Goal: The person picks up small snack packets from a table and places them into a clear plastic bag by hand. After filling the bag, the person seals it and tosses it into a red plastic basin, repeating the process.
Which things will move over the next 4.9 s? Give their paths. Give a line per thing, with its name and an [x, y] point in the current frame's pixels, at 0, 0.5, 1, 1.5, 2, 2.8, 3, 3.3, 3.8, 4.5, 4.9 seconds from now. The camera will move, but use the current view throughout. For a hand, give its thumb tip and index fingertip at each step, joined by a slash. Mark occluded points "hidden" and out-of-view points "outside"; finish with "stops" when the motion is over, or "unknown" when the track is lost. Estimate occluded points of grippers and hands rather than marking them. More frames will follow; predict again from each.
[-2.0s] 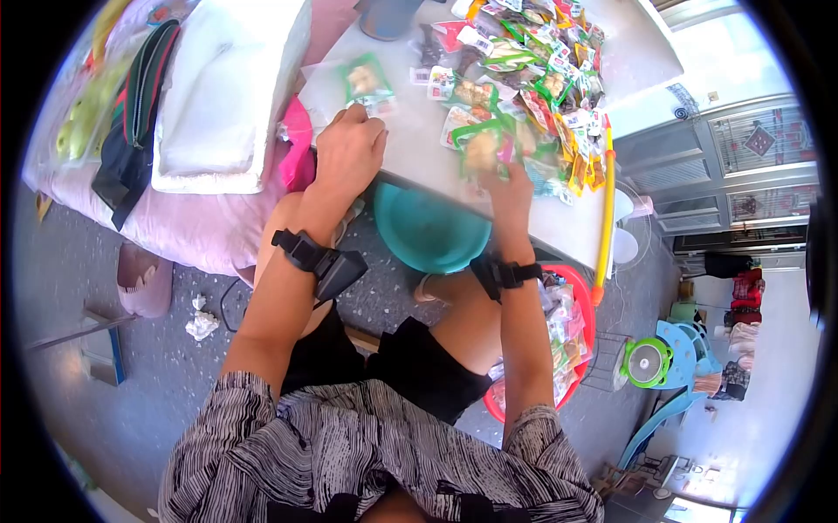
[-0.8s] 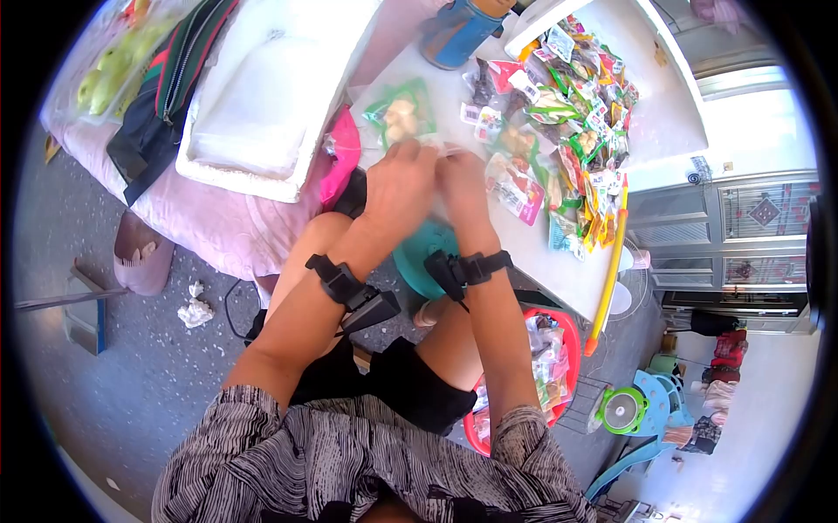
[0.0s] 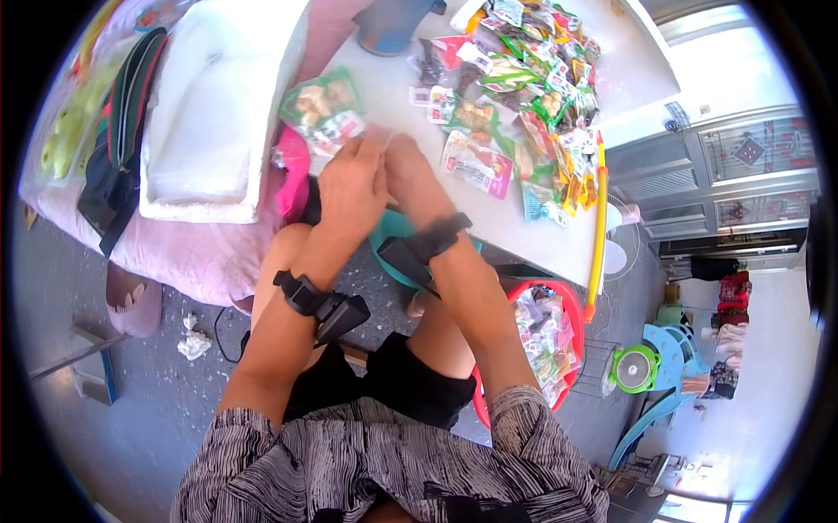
clear zip bag: [340, 120] [327, 119] [327, 117] [331, 117] [325, 118] [333, 115] [333, 117] [338, 117] [337, 117] [378, 146] [427, 206]
green-edged snack packet: [471, 116] [471, 116] [462, 175] [471, 177] [429, 194] [346, 114] [354, 121] [353, 111] [341, 111] hidden hidden
left hand: [378, 159]/[379, 151] [378, 171]/[373, 158] [369, 163]/[370, 153] [382, 164]/[378, 153] [376, 158]/[375, 153] [375, 161]/[375, 154] [372, 161]/[374, 153] [381, 165]/[384, 155] [382, 162]/[389, 150] [431, 175]/[435, 175] [462, 176]/[469, 181]
right hand: [375, 138]/[363, 129] [477, 120]/[482, 98] [498, 175]/[476, 155] [468, 198]/[484, 201] [455, 192]/[457, 190] [380, 136]/[369, 126] [388, 161]/[385, 143] [381, 136]/[384, 122] [386, 141]/[378, 128] [430, 159]/[423, 153] [476, 249]/[506, 190]

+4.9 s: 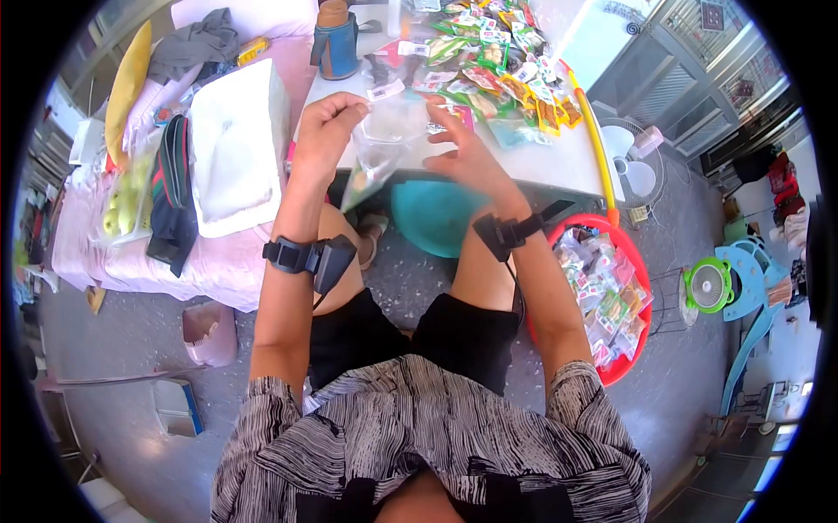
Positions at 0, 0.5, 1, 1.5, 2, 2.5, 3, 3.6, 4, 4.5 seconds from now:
clear zip bag: [380, 146] [462, 216] [508, 272] [537, 338] [650, 334] [630, 335] hidden hidden hidden hidden
clear zip bag: hidden hidden hidden hidden hidden hidden hidden [240, 179] [346, 122] [360, 125]
left hand: [365, 105]/[373, 107] [433, 199]/[441, 159] [508, 246]/[515, 244] [553, 319]/[558, 312] [486, 249]/[497, 234] [390, 240]/[394, 224] [223, 208]/[218, 196] [235, 170]/[237, 176] [377, 134]/[375, 135] [403, 153]/[393, 145]
right hand: [427, 161]/[428, 111] [515, 201]/[504, 190] [562, 293]/[567, 271] [569, 338]/[571, 332] [658, 350]/[657, 345] [568, 327]/[565, 329] [530, 231]/[527, 222] [436, 186]/[430, 180] [395, 125]/[387, 132] [406, 131]/[405, 140]

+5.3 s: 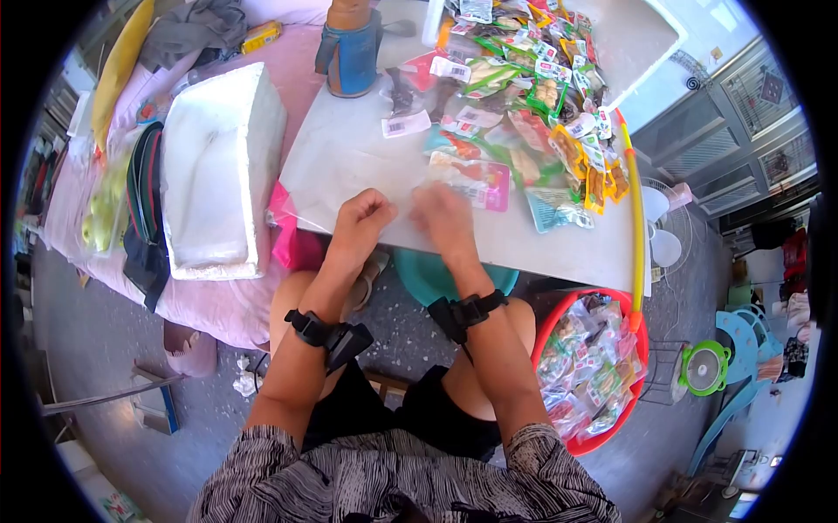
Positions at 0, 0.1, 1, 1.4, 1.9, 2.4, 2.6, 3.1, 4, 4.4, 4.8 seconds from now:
clear zip bag: [354, 177] [345, 177] [325, 167] [336, 184] [345, 175] [344, 179] [342, 177] [337, 176] [355, 186] [359, 177] [351, 164]
dark snack packet with white label: [403, 102] [403, 102] [403, 102] [399, 102] [453, 165] [454, 168] [451, 165] [473, 180] [386, 188] [384, 169] [363, 154]
left hand: [393, 207]/[390, 215] [380, 199]/[378, 209] [352, 210]/[354, 196] [369, 221]/[369, 217] [376, 214]/[372, 211] [379, 211]/[375, 204] [380, 212]/[377, 205] [383, 211]/[376, 208] [392, 216]/[396, 203] [387, 220]/[398, 201] [381, 220]/[387, 202]
right hand: [418, 189]/[417, 206] [418, 191]/[419, 206] [414, 176]/[415, 187] [409, 114]/[431, 105] [464, 181]/[462, 186] [479, 174]/[506, 136] [479, 188]/[502, 136] [520, 205]/[516, 210] [428, 210]/[425, 203] [418, 208]/[416, 207] [406, 218]/[402, 200]

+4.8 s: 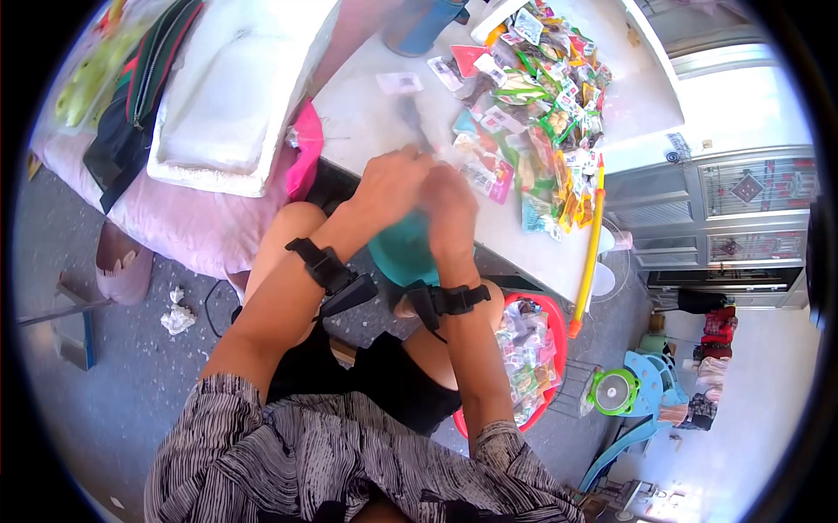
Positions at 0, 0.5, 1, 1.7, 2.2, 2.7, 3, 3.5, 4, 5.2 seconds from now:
clear zip bag: [403, 115] [390, 108] [394, 109] [396, 111] [401, 114] [399, 118] [389, 119] [371, 104] [370, 99] [361, 108]
dark snack packet with white label: [481, 98] [481, 98] [483, 99] [458, 138] [475, 211] [449, 168] [387, 117] [360, 97] [354, 102] [342, 105]
dark snack packet with white label: hidden hidden hidden hidden hidden hidden hidden hidden [536, 141] [443, 212]
left hand: [412, 176]/[423, 162] [406, 175]/[408, 167] [406, 176]/[405, 172] [406, 171]/[402, 173] [414, 170]/[410, 170] [420, 171]/[418, 170] [418, 167]/[416, 166] [408, 163]/[407, 156] [390, 161]/[394, 146] [379, 135]/[380, 131]
right hand: [438, 182]/[436, 165] [473, 126]/[487, 122] [481, 104]/[491, 102] [487, 174]/[495, 176] [525, 240]/[524, 239] [478, 211]/[476, 210] [419, 175]/[408, 174] [402, 164]/[402, 178] [521, 126]/[514, 139] [485, 237]/[482, 216]

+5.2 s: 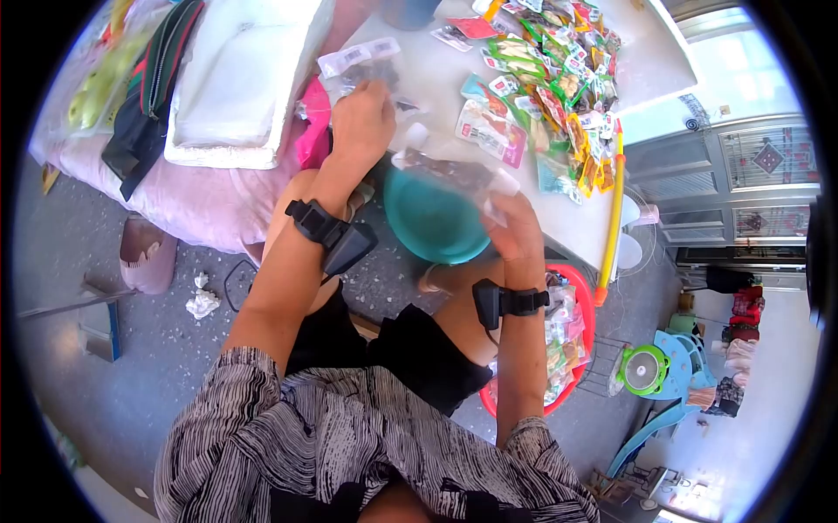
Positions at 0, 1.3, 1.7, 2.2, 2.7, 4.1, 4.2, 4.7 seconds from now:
dark snack packet with white label: [456, 174] [419, 119] [439, 133] [497, 139] [491, 135] [424, 116] [410, 106] [384, 86]
left hand: [382, 100]/[383, 95] [398, 111]/[400, 104] [391, 107]/[395, 99] [400, 110]/[403, 104] [401, 119]/[403, 110] [390, 115]/[391, 110] stops
right hand: [497, 193]/[492, 172] [417, 135]/[420, 117] [447, 155]/[445, 146] [539, 100]/[547, 90] [492, 172]/[506, 172] [468, 132]/[459, 139] [446, 123]/[439, 130] [418, 127]/[409, 132]

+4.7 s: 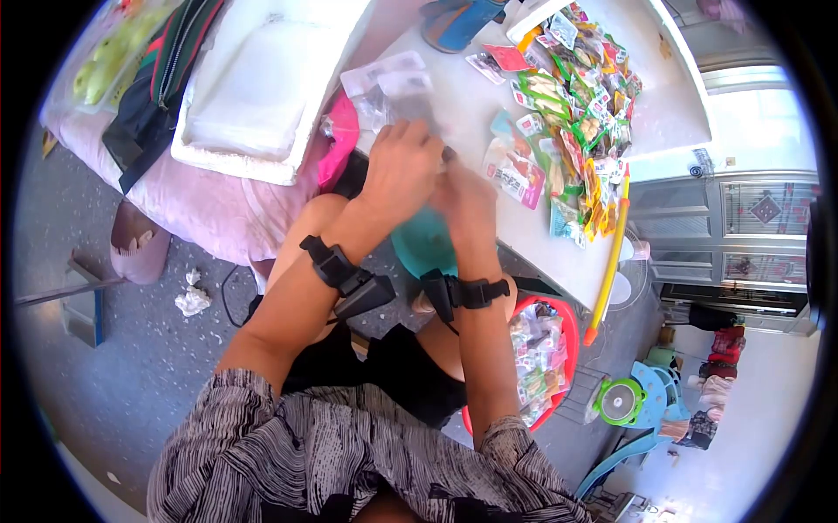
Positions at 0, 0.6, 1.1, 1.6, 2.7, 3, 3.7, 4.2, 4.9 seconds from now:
clear zip bag: [395, 97] [394, 92] [427, 107] [455, 283] [466, 412] [503, 415] [501, 406] hidden hidden
dark snack packet with white label: [419, 115] [413, 91] hidden hidden hidden hidden hidden hidden hidden
left hand: [428, 157]/[432, 152] [423, 150]/[427, 140] [446, 163]/[466, 136] [516, 317]/[517, 312] [506, 390]/[520, 372] [477, 355]/[486, 335] [455, 342]/[457, 321] [274, 168]/[278, 142] [262, 102]/[257, 104]
right hand: [451, 167]/[440, 170] [475, 142]/[465, 153] [499, 132]/[497, 125] [517, 352]/[551, 318] [513, 420]/[506, 414] [519, 439]/[514, 437] [491, 437]/[484, 437] [547, 367]/[541, 358] [560, 339]/[549, 326]

